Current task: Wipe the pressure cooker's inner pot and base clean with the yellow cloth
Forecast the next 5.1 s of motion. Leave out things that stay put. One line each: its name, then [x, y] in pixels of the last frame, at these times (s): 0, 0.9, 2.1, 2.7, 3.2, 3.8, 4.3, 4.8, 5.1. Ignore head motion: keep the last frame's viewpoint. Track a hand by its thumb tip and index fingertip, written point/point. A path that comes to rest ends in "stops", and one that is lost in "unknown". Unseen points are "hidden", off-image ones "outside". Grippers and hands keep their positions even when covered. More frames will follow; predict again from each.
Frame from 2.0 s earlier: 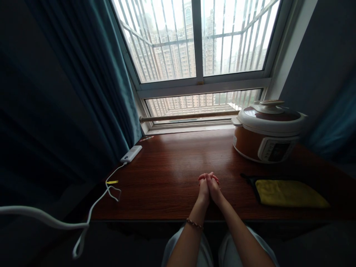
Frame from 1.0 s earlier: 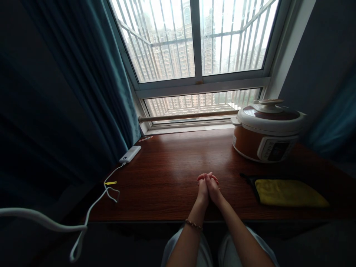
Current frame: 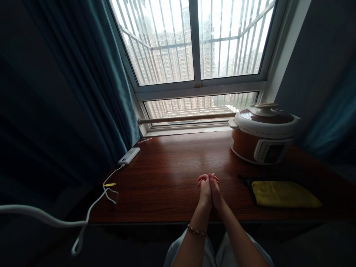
yellow cloth with black trim: [284, 194] [284, 194] [284, 194] [284, 194] [284, 194] [284, 194] [282, 194] [212, 182] [199, 182]
right hand: [211, 174]/[200, 181] [205, 173]/[194, 179] [203, 174]/[195, 181] [203, 174]/[194, 181] [203, 174]/[194, 181] [208, 173]/[209, 168] [228, 179]/[234, 180] [224, 175]/[221, 175] [215, 176]/[212, 177]

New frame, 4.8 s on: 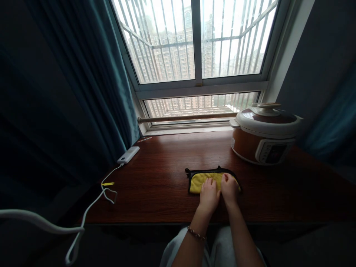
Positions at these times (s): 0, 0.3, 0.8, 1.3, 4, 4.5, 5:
yellow cloth with black trim: [214, 182] [200, 182] [188, 188] [168, 193] [166, 196] stops
brown and white pressure cooker body: [263, 144] [263, 144] [263, 144] [263, 144] [174, 146] [158, 150] [159, 151]
pressure cooker lid: [268, 119] [268, 119] [268, 119] [268, 119] [166, 122] [153, 126] [153, 127]
left hand: [219, 190]/[219, 182] [214, 185]/[211, 177] [204, 193]/[197, 181] [179, 200]/[175, 188] [119, 127]/[137, 129] [93, 127]/[118, 129] unknown
right hand: [225, 175]/[222, 175] [216, 175]/[213, 177] [214, 176]/[210, 179] [207, 177]/[204, 182] [195, 102]/[194, 107] [186, 115]/[184, 122] [207, 146]/[203, 151]

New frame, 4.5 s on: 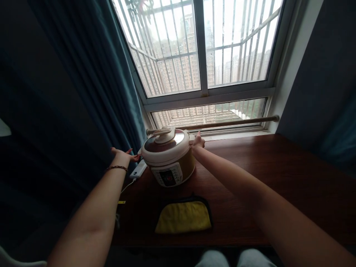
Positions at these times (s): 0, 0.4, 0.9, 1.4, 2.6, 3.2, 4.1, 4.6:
yellow cloth with black trim: [184, 216] [184, 216] [175, 212] stops
right hand: [198, 130]/[195, 136] [222, 162]/[217, 166] [224, 206]/[219, 213] [228, 189]/[219, 181] [230, 190]/[218, 189] stops

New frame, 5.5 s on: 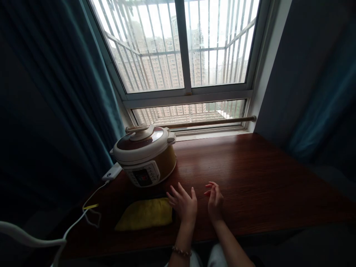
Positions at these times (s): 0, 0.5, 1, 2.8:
yellow cloth with black trim: [146, 214] [178, 203] [190, 202] [207, 204]
left hand: [190, 189]/[180, 183] [193, 187]/[190, 183] [202, 192]/[205, 189] [101, 136]/[105, 141]
right hand: [215, 188]/[210, 184] [213, 188]/[208, 186] [211, 189]/[206, 189] [168, 127]/[170, 135]

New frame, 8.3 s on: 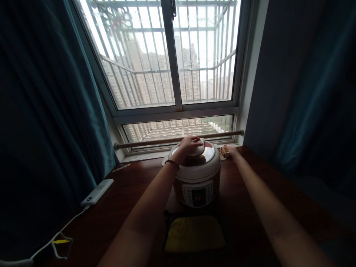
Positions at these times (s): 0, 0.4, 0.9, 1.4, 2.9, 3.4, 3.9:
pressure cooker lid: [195, 156] [195, 156] [194, 156] [193, 156] [156, 133] [139, 174] [117, 229]

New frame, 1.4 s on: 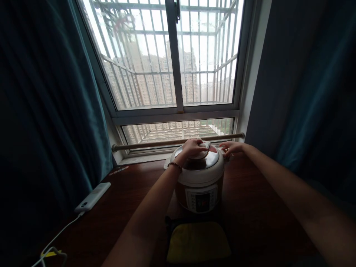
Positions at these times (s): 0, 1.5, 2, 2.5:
pressure cooker lid: [197, 159] [160, 135] [142, 178] [118, 237]
right hand: [227, 157]/[219, 149] [157, 164]/[156, 157] unknown

